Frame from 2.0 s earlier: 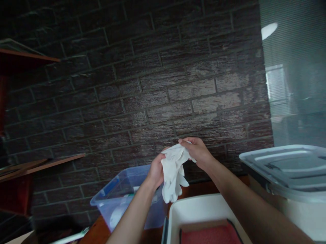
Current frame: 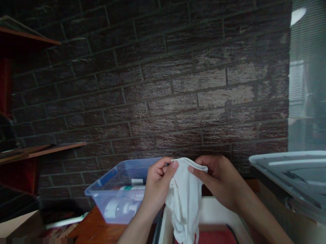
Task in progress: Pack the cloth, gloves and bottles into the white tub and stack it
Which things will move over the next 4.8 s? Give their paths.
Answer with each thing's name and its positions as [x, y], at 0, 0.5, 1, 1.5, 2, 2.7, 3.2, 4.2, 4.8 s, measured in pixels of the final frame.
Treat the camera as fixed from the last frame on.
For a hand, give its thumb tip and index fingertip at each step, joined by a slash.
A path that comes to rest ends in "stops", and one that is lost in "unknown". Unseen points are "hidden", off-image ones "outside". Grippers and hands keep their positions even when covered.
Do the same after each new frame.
pair of white gloves: [184, 195] [195, 210] [196, 194] [201, 187] [204, 189] [205, 208] [188, 197] [170, 173] [199, 204]
left hand: [177, 163]/[177, 168] [187, 176]/[181, 181] [204, 201]/[205, 201] [197, 202]/[193, 203] [195, 203]/[196, 206] [202, 192]/[204, 187] [175, 162]/[178, 167] [157, 150]/[162, 157] [197, 188]/[201, 188]
right hand: [191, 169]/[194, 180] [188, 178]/[186, 175] [201, 156]/[203, 168] [213, 149]/[212, 155] [217, 148]/[215, 154] [193, 167]/[201, 182] [190, 191]/[197, 191] [191, 178]/[196, 183] [195, 165]/[196, 177]

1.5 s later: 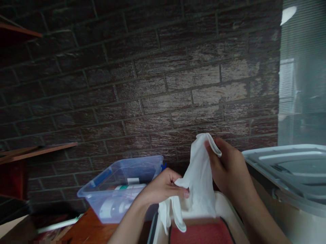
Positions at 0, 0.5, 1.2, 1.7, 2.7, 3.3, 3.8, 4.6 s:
pair of white gloves: [195, 183] [197, 185] [198, 203] [182, 194] [164, 171] [192, 200] [198, 182] [224, 168]
left hand: [191, 198]/[187, 199] [189, 199]/[190, 201] [195, 188]/[198, 183] [169, 159]/[172, 165] [150, 149]/[156, 155] [190, 184]/[194, 184] [215, 215]/[217, 205] [196, 190]/[196, 189]
right hand: [206, 146]/[205, 152] [209, 145]/[208, 151] [186, 164]/[194, 178] [184, 188]/[190, 187] [185, 175]/[190, 180] [188, 163]/[190, 173] [201, 144]/[192, 146] [226, 139]/[220, 143]

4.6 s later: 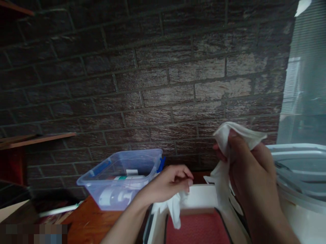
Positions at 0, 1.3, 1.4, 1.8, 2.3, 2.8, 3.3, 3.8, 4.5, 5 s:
pair of white gloves: [224, 163] [198, 183] [197, 185] [176, 180] [186, 186] [184, 190] [192, 179] [207, 166] [201, 173] [196, 183]
left hand: [194, 183]/[194, 182] [192, 193]/[186, 153] [196, 187]/[189, 156] [173, 156]/[175, 172] [173, 157]/[175, 161] [177, 162]/[173, 147] [194, 173]/[198, 190] [192, 191]/[191, 205] [185, 177]/[184, 179] [183, 171]/[188, 163]
right hand: [229, 133]/[222, 138] [184, 153]/[188, 164] [184, 157]/[184, 164] [177, 170]/[183, 155] [186, 154]/[191, 167] [179, 164]/[180, 170] [194, 146]/[195, 151] [222, 133]/[220, 135] [209, 137]/[211, 141] [191, 152]/[192, 152]

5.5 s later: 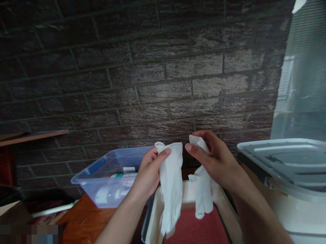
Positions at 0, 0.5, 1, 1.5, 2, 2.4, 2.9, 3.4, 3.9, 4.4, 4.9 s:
pair of white gloves: [181, 180] [187, 176] [180, 192] [188, 190] [180, 184] [176, 186] [181, 187] [182, 190] [190, 172] [202, 178] [194, 170]
left hand: [172, 150]/[172, 150] [169, 148]/[172, 152] [179, 154]/[184, 162] [170, 151]/[186, 151] [174, 152]/[180, 152] [175, 155]/[180, 149] [183, 160]/[179, 152] [178, 160]/[178, 154] [191, 175]/[187, 158] [195, 182]/[190, 179] [181, 161]/[180, 163]
right hand: [188, 146]/[192, 138] [189, 150]/[190, 162] [179, 167]/[179, 175] [183, 155]/[185, 162] [185, 156]/[186, 154] [182, 157]/[181, 152] [182, 158]/[179, 162] [183, 158]/[182, 164] [195, 142]/[194, 146] [200, 138]/[200, 143] [202, 136]/[202, 141]

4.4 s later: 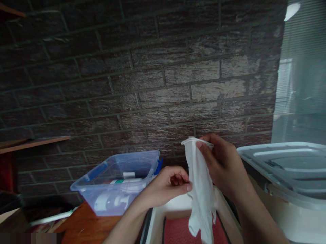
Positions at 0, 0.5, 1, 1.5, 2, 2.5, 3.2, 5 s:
pair of white gloves: [201, 184] [193, 177] [198, 174] [191, 196] [182, 193] [183, 195] [197, 203] [193, 211]
left hand: [194, 188]/[190, 186] [181, 167]/[180, 169] [183, 184]/[180, 184] [183, 173]/[183, 163] [174, 163]/[174, 158] [171, 162]/[171, 149] [197, 168]/[188, 171] [163, 195]/[164, 194]
right hand: [198, 144]/[198, 148] [200, 142]/[200, 147] [200, 143]/[199, 146] [185, 161]/[185, 166] [185, 162]/[181, 154] [184, 158]/[186, 162] [190, 157]/[188, 154] [209, 201]/[204, 189]

